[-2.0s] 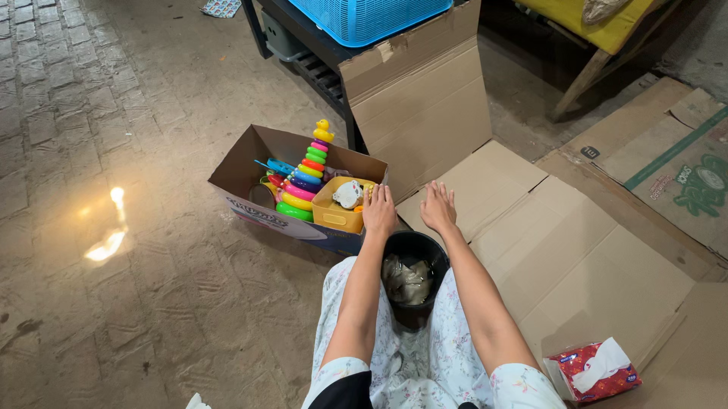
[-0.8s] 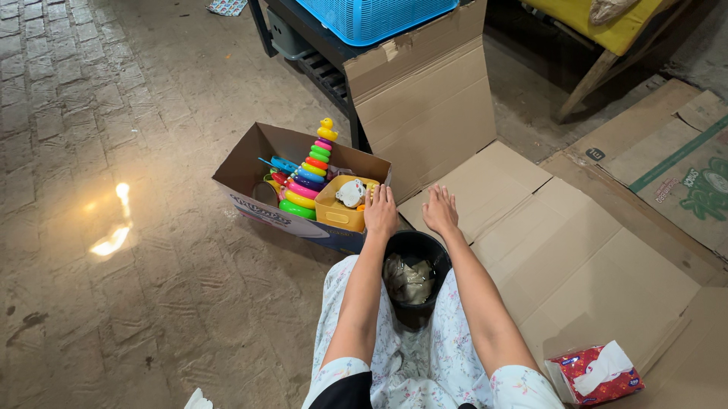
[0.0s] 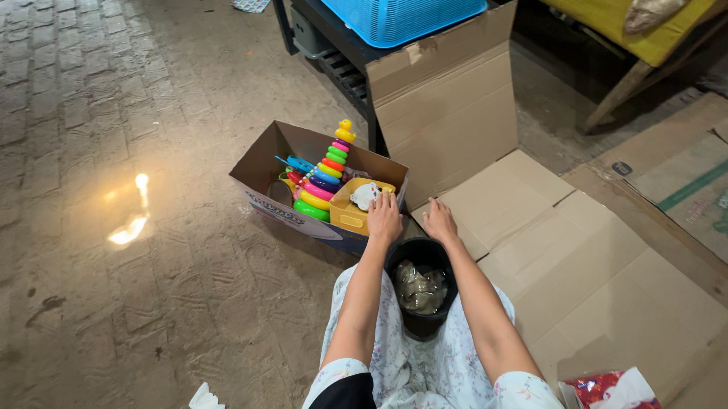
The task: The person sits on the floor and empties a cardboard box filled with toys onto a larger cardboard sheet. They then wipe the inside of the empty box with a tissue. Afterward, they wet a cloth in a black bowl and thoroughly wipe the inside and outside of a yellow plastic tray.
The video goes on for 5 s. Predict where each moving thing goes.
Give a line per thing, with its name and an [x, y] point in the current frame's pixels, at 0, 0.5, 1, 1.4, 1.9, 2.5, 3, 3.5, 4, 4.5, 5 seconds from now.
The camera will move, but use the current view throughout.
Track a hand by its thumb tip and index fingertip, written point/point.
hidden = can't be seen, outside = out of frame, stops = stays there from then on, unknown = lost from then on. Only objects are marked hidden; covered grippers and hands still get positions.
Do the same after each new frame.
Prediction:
yellow plastic tray: [357, 208] [357, 208] [364, 196] [425, 148] [513, 214] [565, 250] [582, 264] [621, 257] [615, 312] [611, 320] [611, 320]
white cat-shaped toy: [365, 195] [365, 195] [364, 189] [424, 131] [523, 207] hidden hidden [564, 271] stops
small yellow toy block: hidden [384, 193] [386, 192] [450, 138] [536, 227] hidden hidden [525, 251] stops
left hand: [400, 217]/[391, 193] [356, 214]/[342, 194] [352, 204]/[333, 198] [406, 180]/[388, 156] [480, 227]/[470, 212] [509, 257]/[507, 254] [523, 262]/[522, 261] [521, 260]/[521, 259] [517, 268]/[516, 266] [499, 253]/[501, 242] [409, 210]/[401, 206]
right hand: [423, 212]/[430, 194] [375, 211]/[382, 203] [376, 228]/[376, 224] [426, 206]/[427, 201] [496, 245]/[506, 241] [563, 269]/[559, 268] [600, 293]/[590, 285] [612, 280]/[608, 278] [578, 332]/[583, 327] [533, 267]/[535, 266] [412, 213]/[421, 205]

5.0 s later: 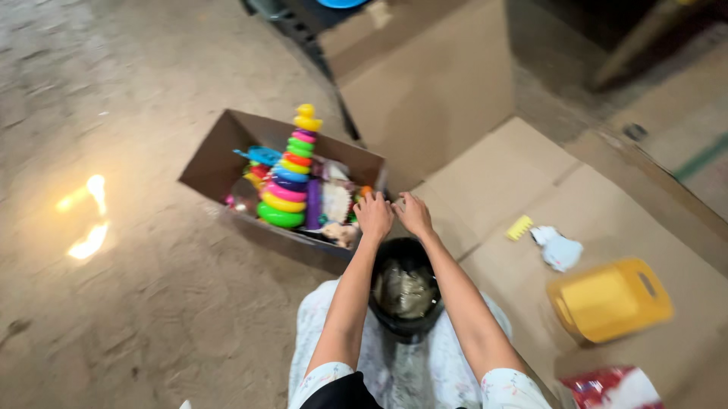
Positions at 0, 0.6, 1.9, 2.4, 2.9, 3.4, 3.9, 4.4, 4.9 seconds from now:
printed cardboard box: [284, 187] [279, 191] [415, 145] [500, 121] [513, 120] [522, 122] [509, 129] [509, 122] [518, 136]
rainbow ring stacker with duck top: [291, 173] [291, 173] [458, 133] [514, 200] [510, 197] [519, 173] [558, 223] [551, 223] [551, 223]
pile of assorted colorful toys: [328, 204] [328, 204] [423, 162] [502, 119] [518, 129] [519, 117] [502, 138] [523, 138] hidden
left hand: [388, 204]/[379, 199] [286, 229]/[256, 226] [383, 175]/[357, 138] [464, 157]/[464, 122] [477, 146]/[486, 112] [448, 163]/[459, 128] [446, 144]/[457, 120] [457, 151]/[473, 130] [422, 141]/[393, 145]
right hand: [392, 205]/[402, 194] [367, 211]/[375, 199] [488, 228]/[497, 208] [505, 227]/[503, 220] [512, 222]/[535, 210] [514, 205]/[547, 196] [542, 226]/[566, 243] [503, 148]/[495, 148] [508, 166]/[507, 162]

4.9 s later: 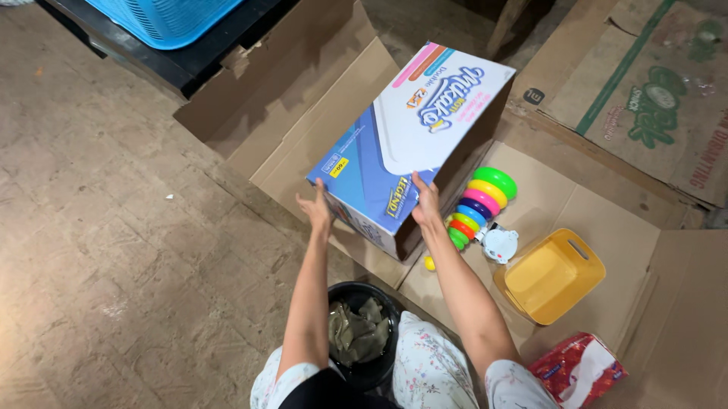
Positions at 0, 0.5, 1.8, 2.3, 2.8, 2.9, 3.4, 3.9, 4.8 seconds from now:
printed cardboard box: [412, 145] [412, 145] [445, 151] [429, 141] [406, 143] [395, 140] [386, 130] [397, 129] [546, 177]
left hand: [321, 177]/[294, 187] [332, 164]/[313, 169] [382, 168]/[365, 160] [365, 178]/[353, 167] [368, 186]/[356, 174] [368, 187]/[357, 176] [373, 182]/[362, 167] [387, 168]/[366, 146] [426, 245]/[413, 211]
right hand: [415, 173]/[413, 168] [428, 180]/[420, 177] [440, 216]/[428, 213] [441, 208]/[421, 207] [438, 202]/[413, 195] [436, 200]/[411, 197] [434, 191]/[403, 195] [470, 175]/[443, 176] [457, 151]/[459, 160]

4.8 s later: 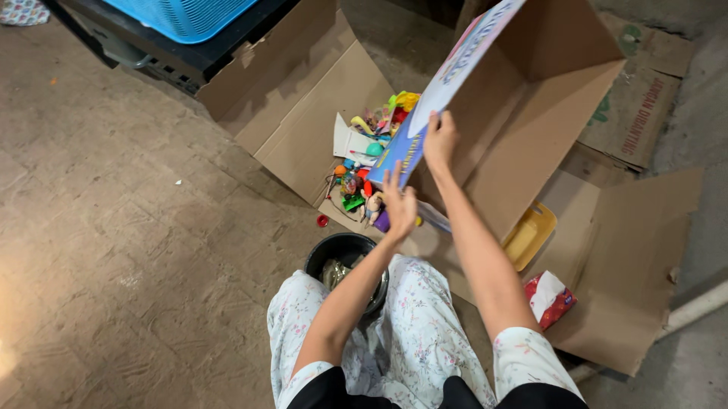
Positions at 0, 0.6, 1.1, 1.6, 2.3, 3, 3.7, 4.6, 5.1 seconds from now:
printed cardboard box: [500, 125] [472, 138] [482, 124] [484, 145] [475, 155] [475, 154] [495, 159] [498, 171] [541, 138]
white tissue: [546, 295] [546, 295] [546, 295] [546, 295] [548, 286] [530, 171] [498, 153] [478, 172] [445, 174]
left hand: [409, 189]/[398, 161] [376, 183]/[374, 160] [396, 181]/[360, 158] [437, 178]/[436, 149] [499, 234]/[502, 221] [479, 224]/[462, 223] [388, 135]/[383, 124] [422, 139]/[415, 137] [424, 133]/[417, 133]
right hand: [432, 110]/[434, 120] [495, 202]/[506, 181] [489, 200]/[515, 176] [488, 211]/[506, 190] [511, 296]/[525, 291] [494, 190]/[498, 183] [502, 160]/[521, 154] [473, 173]/[485, 164] [444, 168]/[443, 160]

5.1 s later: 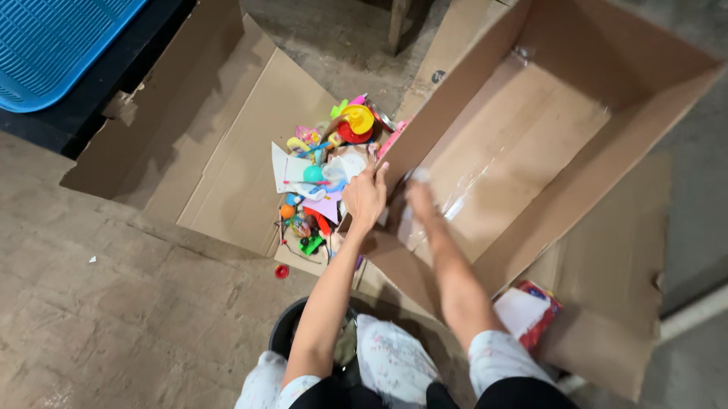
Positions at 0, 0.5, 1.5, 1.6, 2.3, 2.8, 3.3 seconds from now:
printed cardboard box: [518, 153] [590, 160] [590, 220] [572, 225] [507, 212] [535, 211] [541, 216]
white tissue: [416, 199] [449, 173] [487, 244] [452, 277] [428, 68] [434, 79] [494, 56]
left hand: [385, 165]/[376, 163] [407, 189]/[403, 186] [423, 217]/[423, 197] [459, 182]/[440, 137] [356, 150]/[346, 112] [383, 139]/[377, 108] [401, 154]/[396, 110]
right hand: [412, 183]/[409, 173] [454, 163]/[460, 148] [432, 222]/[456, 196] [404, 244]/[427, 218] [421, 68]/[431, 45] [420, 101]/[423, 80] [460, 63]/[453, 59]

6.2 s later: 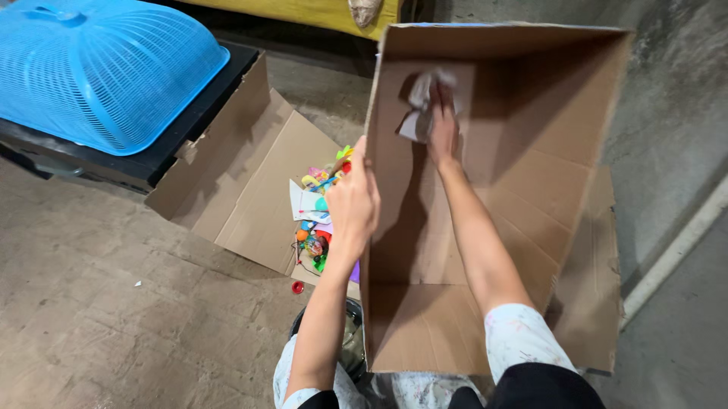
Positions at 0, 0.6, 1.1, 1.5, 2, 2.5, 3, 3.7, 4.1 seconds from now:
printed cardboard box: [487, 193] [483, 196] [491, 209] [491, 200] [486, 201] [449, 197] [454, 200] [451, 200] [478, 202]
white tissue: [427, 105] [446, 123] [471, 231] [505, 98] [495, 102] [445, 184] [455, 264] [426, 250] [420, 185]
left hand: [366, 169]/[359, 138] [375, 174]/[369, 136] [392, 176]/[386, 136] [388, 175]/[385, 132] [370, 176]/[366, 144] [370, 179]/[361, 140] [358, 176]/[350, 143] [352, 172]/[345, 142] [347, 175]/[341, 147]
right hand: [435, 119]/[430, 91] [443, 150]/[443, 129] [452, 212]/[457, 212] [501, 116]/[503, 89] [481, 127]/[493, 102] [435, 191]/[440, 188] [459, 257]/[454, 248] [424, 243]/[423, 223] [421, 188]/[427, 161]

